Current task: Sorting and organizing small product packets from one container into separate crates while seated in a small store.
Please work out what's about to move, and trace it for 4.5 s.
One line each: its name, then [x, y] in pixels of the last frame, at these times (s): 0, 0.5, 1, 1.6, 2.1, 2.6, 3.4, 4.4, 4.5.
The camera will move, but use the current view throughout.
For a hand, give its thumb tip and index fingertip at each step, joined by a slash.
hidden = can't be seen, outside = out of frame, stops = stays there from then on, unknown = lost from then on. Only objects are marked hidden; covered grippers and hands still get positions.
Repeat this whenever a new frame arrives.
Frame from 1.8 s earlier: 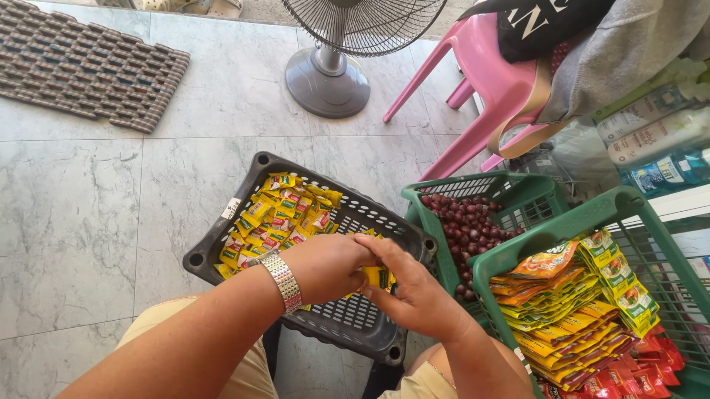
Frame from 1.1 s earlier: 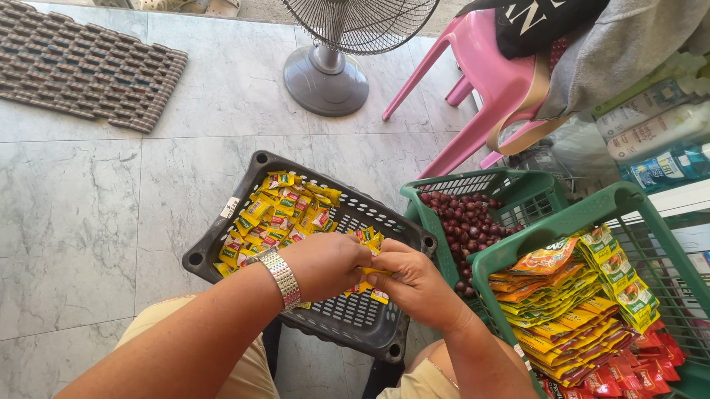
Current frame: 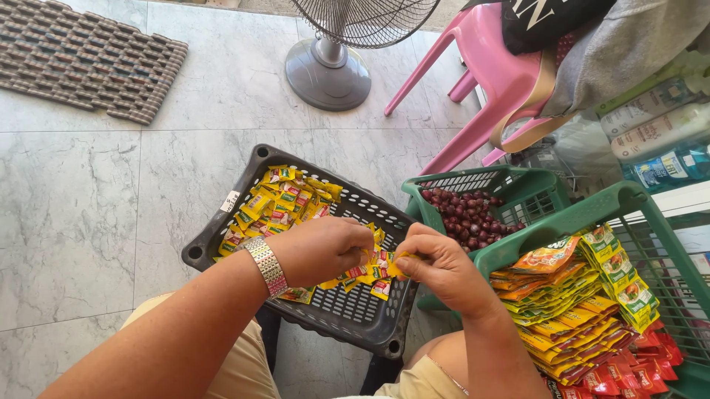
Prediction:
strip of yellow seasoning cube packets: [379, 262] [371, 263] [367, 266] [369, 266] [388, 250] [374, 264] [378, 263] stops
left hand: [364, 260]/[361, 258] [366, 257]/[365, 255] [372, 259]/[370, 254] [374, 252]/[374, 238] [371, 256]/[369, 246] [363, 266]/[368, 259] [371, 267]/[373, 262] [377, 283]/[380, 262] [379, 282]/[381, 264]
right hand: [397, 264]/[399, 268] [374, 288]/[371, 263] [340, 281]/[337, 259] [400, 248]/[387, 243] [408, 248]/[401, 239] [370, 274]/[364, 260] [380, 273]/[375, 264] [397, 265]/[398, 266] [396, 263]/[396, 264]

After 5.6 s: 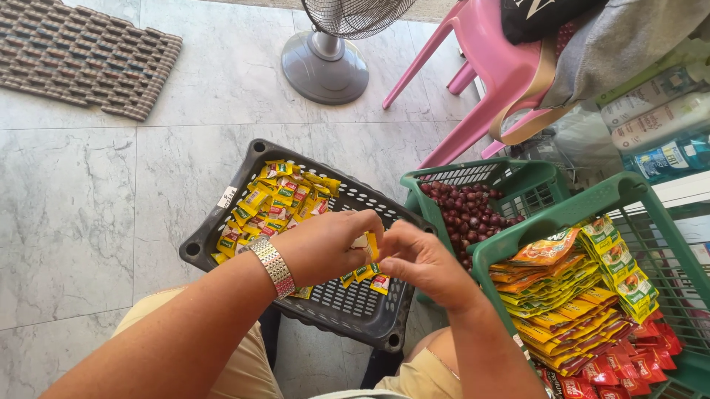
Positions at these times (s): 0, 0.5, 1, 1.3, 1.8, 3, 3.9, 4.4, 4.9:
strip of yellow seasoning cube packets: [372, 247] [379, 242] [374, 258] [368, 263] [372, 259] [382, 260] [383, 261] [353, 231] [365, 259]
left hand: [369, 258]/[375, 240] [368, 265]/[376, 235] [365, 263]/[371, 250] [359, 263]/[361, 258] [367, 267]/[365, 263] [371, 272]/[378, 260] [370, 265]/[369, 258] [352, 241]/[345, 231] [364, 258]/[367, 243]
right hand: [384, 265]/[375, 253] [403, 239]/[397, 241] [385, 266]/[376, 223] [374, 271]/[364, 254] [375, 269]/[376, 268] [393, 265]/[394, 264] [383, 275]/[382, 265] [419, 243]/[421, 239] [376, 243]/[348, 228]

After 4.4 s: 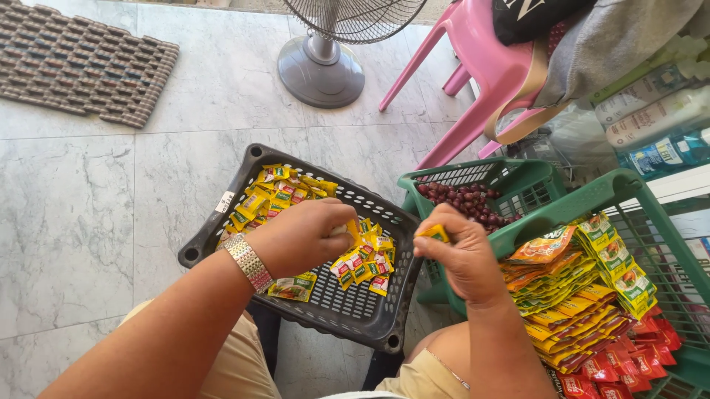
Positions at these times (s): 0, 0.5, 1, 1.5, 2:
strip of yellow seasoning cube packets: [353, 233] [364, 261] [369, 258] stops
left hand: [352, 242]/[344, 233] [364, 260]/[367, 244] [357, 269]/[367, 236] [349, 261]/[358, 235] [323, 253]/[335, 225]
right hand: [418, 244]/[420, 240] [375, 245]/[347, 230] [385, 272]/[388, 266] [303, 298]/[297, 264] [307, 283]/[305, 284]

